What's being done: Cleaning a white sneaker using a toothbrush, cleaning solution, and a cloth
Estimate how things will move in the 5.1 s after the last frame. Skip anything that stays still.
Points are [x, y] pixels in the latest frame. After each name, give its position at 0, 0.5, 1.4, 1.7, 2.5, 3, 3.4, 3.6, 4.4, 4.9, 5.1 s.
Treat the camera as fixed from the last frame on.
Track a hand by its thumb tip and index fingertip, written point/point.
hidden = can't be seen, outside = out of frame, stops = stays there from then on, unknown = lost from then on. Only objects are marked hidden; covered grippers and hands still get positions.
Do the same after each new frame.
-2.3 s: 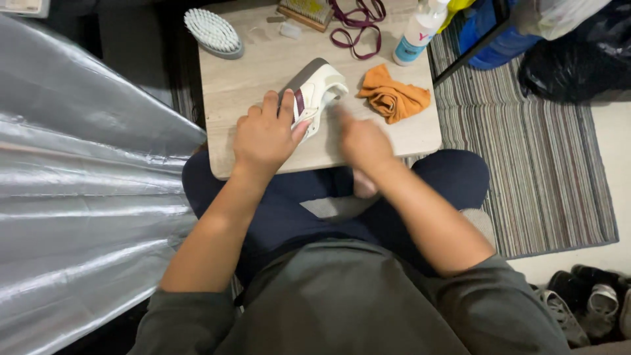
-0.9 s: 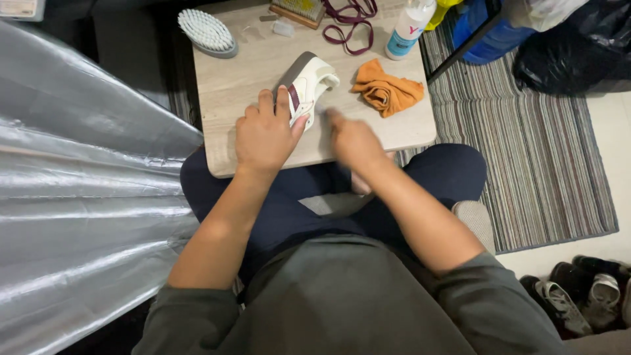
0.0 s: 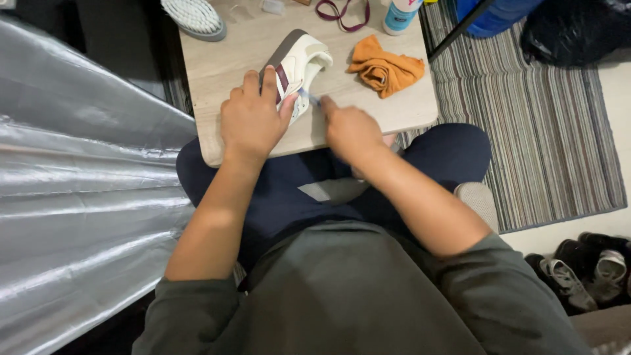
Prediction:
blue toothbrush: [315, 102] [315, 107] [316, 117] [314, 89] [314, 106] [314, 108] [312, 116] [329, 77] [320, 95] [318, 83] [313, 106]
right hand: [333, 120]/[325, 101] [332, 126]/[326, 107] [333, 143]/[329, 119] [326, 110]/[324, 88] [332, 125]/[325, 104] [331, 128]/[323, 105] [331, 130]/[323, 111] [344, 106]/[339, 83] [333, 112]/[328, 105] [333, 100]/[328, 85] [330, 115]/[323, 106]

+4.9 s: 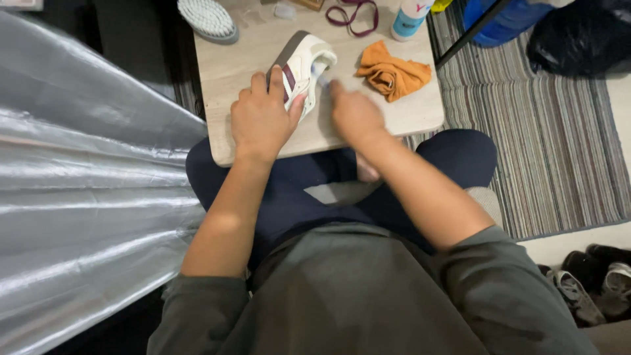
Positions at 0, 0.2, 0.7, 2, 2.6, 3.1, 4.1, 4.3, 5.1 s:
white sneaker with maroon stripes: [293, 77] [292, 77] [293, 77] [260, 93] [257, 96] [257, 98] [263, 98] [263, 95] [268, 100]
blue toothbrush: [326, 85] [321, 107] [324, 99] [348, 89] [349, 97] stops
orange cloth: [393, 73] [393, 73] [393, 73] [393, 73] [374, 67] [326, 96] [329, 92] [330, 105] [332, 122]
left hand: [303, 95]/[274, 67] [302, 93]/[275, 67] [303, 93]/[276, 68] [258, 94]/[235, 81] [268, 94]/[238, 77] [273, 112]/[243, 86] [266, 120]/[240, 83] [266, 116]/[240, 83] [271, 117]/[250, 96]
right hand: [341, 101]/[336, 87] [338, 117]/[331, 108] [341, 111]/[335, 101] [354, 111]/[363, 90] [384, 86]/[369, 68] [266, 107]/[265, 86] [275, 105]/[270, 98] [283, 121]/[277, 115] [288, 136]/[278, 121]

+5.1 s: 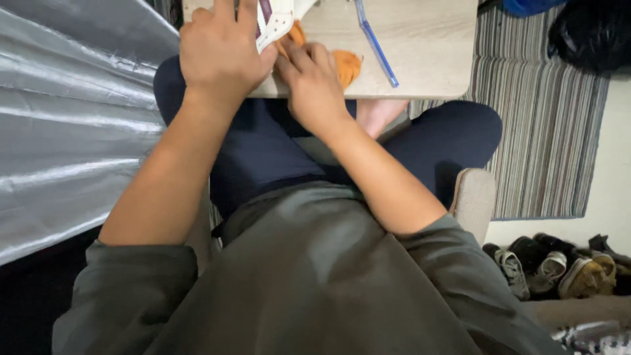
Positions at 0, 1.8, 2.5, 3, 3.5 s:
white sneaker with maroon stripes: [270, 17] [264, 36] [271, 23] [273, 7] outside
orange cloth: [341, 65] [345, 58] [359, 57] [350, 29] [352, 59]
left hand: [271, 42]/[247, 4] [263, 34]/[243, 29] [270, 38]/[249, 23] [272, 43]/outside [268, 35]/outside
right hand: [288, 73]/[278, 49] [279, 43]/[280, 32] [300, 48]/[292, 22] [289, 4]/outside [290, 49]/[280, 26]

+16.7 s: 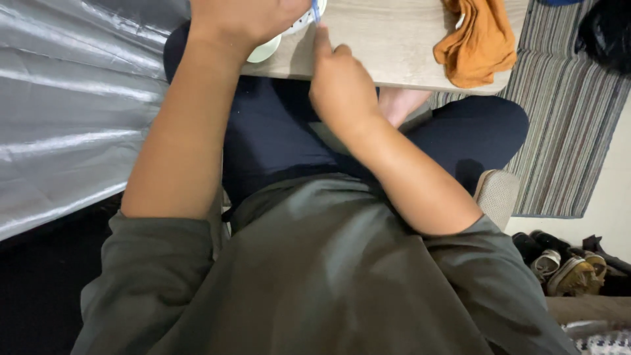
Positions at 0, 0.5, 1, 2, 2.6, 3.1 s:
blue toothbrush: [317, 16] [282, 36] [282, 38] [280, 44] [300, 54] [299, 54]
right hand: [329, 76]/[325, 24] [308, 73]/[287, 37] [299, 59]/[279, 41] [304, 75]/[282, 42] [326, 86]/[309, 60] [327, 92]/[312, 63]

